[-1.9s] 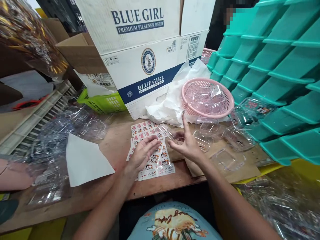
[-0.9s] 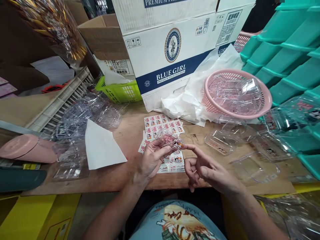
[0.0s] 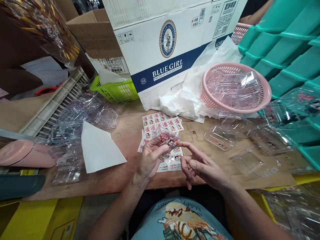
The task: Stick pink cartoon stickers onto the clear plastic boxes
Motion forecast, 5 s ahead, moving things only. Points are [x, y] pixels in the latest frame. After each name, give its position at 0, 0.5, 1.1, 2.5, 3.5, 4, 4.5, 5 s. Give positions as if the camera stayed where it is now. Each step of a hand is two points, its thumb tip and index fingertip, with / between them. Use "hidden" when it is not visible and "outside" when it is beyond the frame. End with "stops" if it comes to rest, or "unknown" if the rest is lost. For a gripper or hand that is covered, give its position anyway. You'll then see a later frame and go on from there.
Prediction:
clear plastic box: [166, 139] [169, 138] [237, 123] stops
white sticker backing sheet: [99, 149] [99, 149] [99, 149] [155, 144] [161, 134] [161, 135] [157, 132] [157, 132]
pink cartoon sticker: hidden hidden hidden [160, 136] [165, 128] [170, 126] [166, 115] [153, 119]
left hand: [171, 145]/[170, 137] [166, 139]/[166, 137] unknown
right hand: [188, 161]/[177, 144] [174, 158]/[174, 137] [240, 128]/[249, 108] [160, 133]/[161, 128] [173, 135]/[166, 133] [175, 128]/[175, 127] [167, 138]/[168, 119] [159, 142]/[159, 122]

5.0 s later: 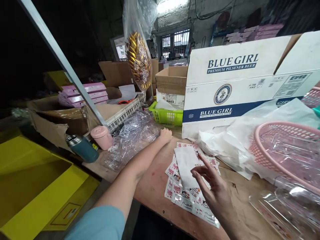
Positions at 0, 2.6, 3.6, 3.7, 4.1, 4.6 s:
pink cartoon sticker: [197, 151] [168, 130] [201, 187] [200, 186] [198, 183] [198, 184]
clear plastic box: hidden [163, 148] [195, 182] [196, 181] stops
right hand: [196, 174]/[200, 156] [169, 156]/[174, 133] [212, 223]/[208, 189] [213, 221]/[207, 190] [211, 217]/[204, 190] [210, 211]/[204, 188]

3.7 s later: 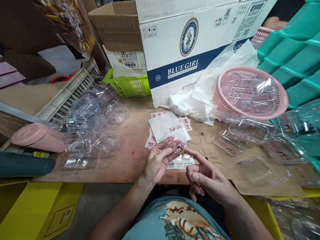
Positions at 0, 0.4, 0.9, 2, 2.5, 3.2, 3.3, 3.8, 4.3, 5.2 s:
white sticker backing sheet: [167, 127] [167, 127] [167, 127] [167, 127] [169, 126] [164, 133] [165, 134] [168, 132] [175, 133] [145, 124]
clear plastic box: [173, 145] [172, 144] [172, 144] [235, 136] [203, 121] stops
pink cartoon sticker: hidden hidden hidden hidden [175, 128] [177, 133] [176, 134] [182, 133] [192, 129] [169, 128]
left hand: [174, 148]/[174, 139] [175, 149]/[175, 141] [174, 149]/[174, 142] [190, 149]/[187, 141] [167, 138]/[172, 135] [172, 138]/[169, 132] [174, 138]/[171, 132] [174, 133]/[171, 130] [175, 135]/[172, 132] [166, 131]/[169, 128]
right hand: [192, 173]/[184, 148] [189, 170]/[181, 148] [188, 165]/[181, 146] [228, 148]/[246, 122] [200, 129]/[201, 118] [175, 140]/[175, 137] [176, 138]/[175, 138] [190, 132]/[190, 133] [199, 126]/[193, 133] [183, 135]/[178, 128]

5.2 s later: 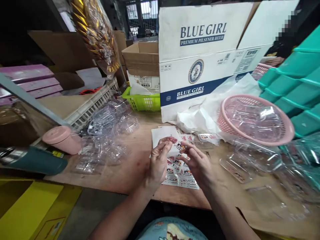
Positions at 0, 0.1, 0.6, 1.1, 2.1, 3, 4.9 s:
pink cartoon sticker: [176, 143] [178, 146] [181, 136] [189, 107] [184, 159] [182, 159] hidden
clear plastic box: hidden hidden [141, 126] [161, 147] [181, 157] [181, 157] [234, 179]
left hand: [174, 145]/[177, 143] [174, 146]/[177, 141] [143, 127]/[141, 131] [157, 142]/[155, 133] [188, 164]/[188, 158] [183, 154]/[186, 155] unknown
right hand: [189, 150]/[185, 144] [190, 148]/[187, 147] [179, 154]/[183, 136] [167, 143]/[188, 115] [208, 184]/[191, 162] [195, 175]/[188, 159] unknown

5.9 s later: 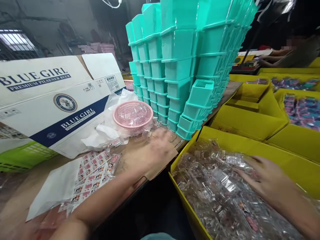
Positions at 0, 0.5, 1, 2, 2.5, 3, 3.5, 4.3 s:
clear plastic box: [115, 147] [115, 147] [115, 147] [115, 147] [115, 147] [115, 147] [125, 148] hidden
clear plastic box: [113, 163] [113, 163] [113, 163] [113, 163] [113, 163] [113, 163] [116, 175] hidden
left hand: [177, 152]/[177, 134] [165, 145]/[170, 144] [168, 140]/[173, 134] [154, 133]/[159, 128] unknown

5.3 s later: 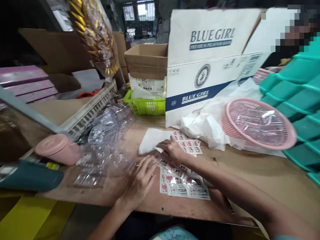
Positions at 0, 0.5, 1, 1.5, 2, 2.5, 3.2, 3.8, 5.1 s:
white sticker backing sheet: [154, 141] [208, 114] [223, 103] [235, 95] stops
clear plastic box: [138, 167] [138, 170] [139, 174] [139, 177] stops
pink cartoon sticker sheet: [186, 144] [186, 144] [186, 144] [186, 144] [179, 158] [187, 154] [192, 175] [198, 176] [200, 194]
left hand: [151, 173]/[156, 163] [199, 126]/[198, 116] [179, 152]/[182, 150] [183, 175]/[189, 169] [176, 177]/[175, 160] [180, 165]/[168, 148] [182, 160]/[183, 161] [182, 161]/[184, 161] [186, 155]/[192, 149]
right hand: [161, 148]/[160, 149] [211, 114]/[201, 113] unknown

